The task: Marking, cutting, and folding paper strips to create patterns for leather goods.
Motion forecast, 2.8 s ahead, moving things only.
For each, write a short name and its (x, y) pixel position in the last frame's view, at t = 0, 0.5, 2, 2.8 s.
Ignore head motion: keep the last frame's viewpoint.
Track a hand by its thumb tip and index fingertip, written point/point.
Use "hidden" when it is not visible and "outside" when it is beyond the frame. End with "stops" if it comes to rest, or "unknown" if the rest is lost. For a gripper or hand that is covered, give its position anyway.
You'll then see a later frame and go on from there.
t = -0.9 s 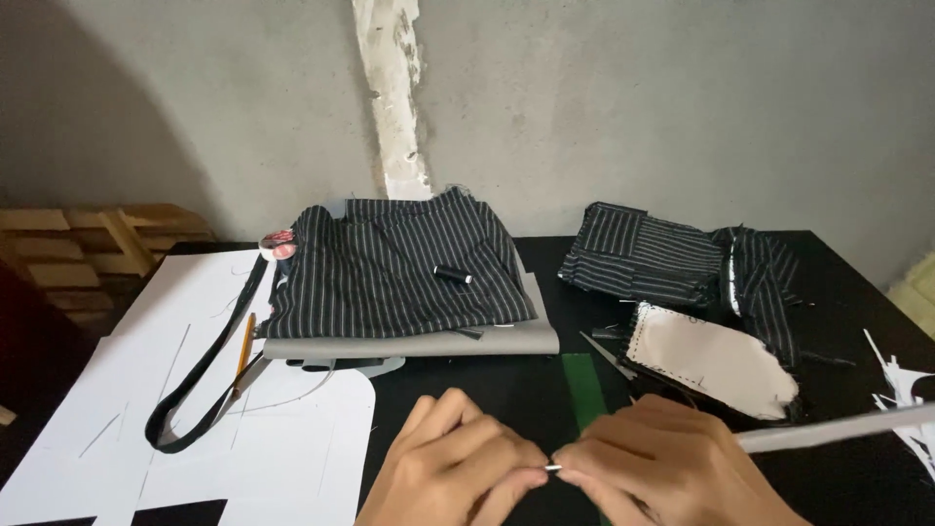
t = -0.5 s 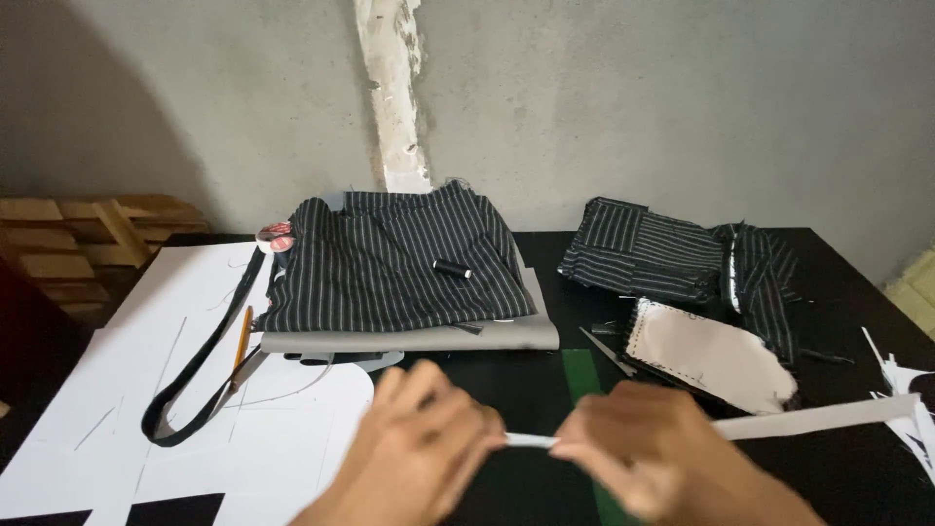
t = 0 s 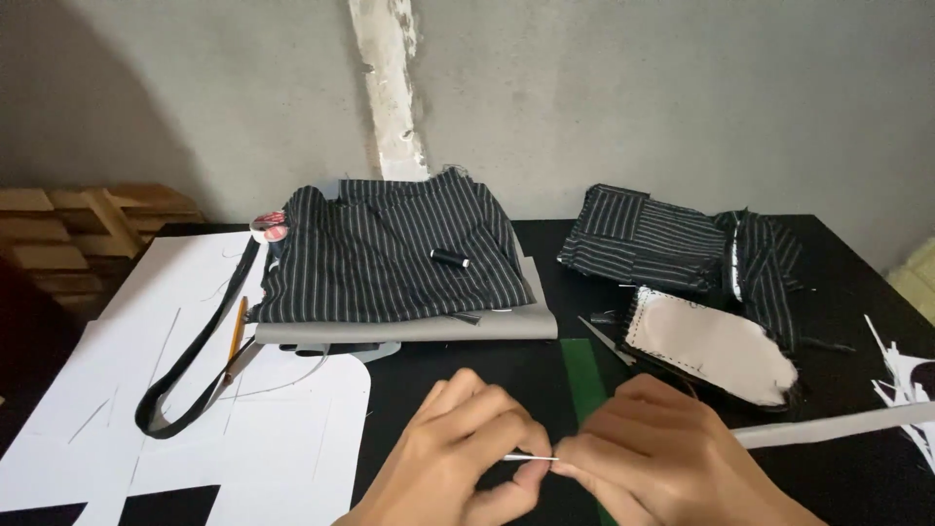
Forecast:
long white paper strip: (754, 437) (704, 411) (680, 411) (740, 489)
left hand: (543, 454)/(538, 450) (526, 431)/(522, 432) (497, 436)/(493, 429) (504, 405)/(495, 420)
right hand: (561, 449)/(574, 465) (533, 434)/(554, 445) (529, 434)/(535, 433) (532, 430)/(530, 428)

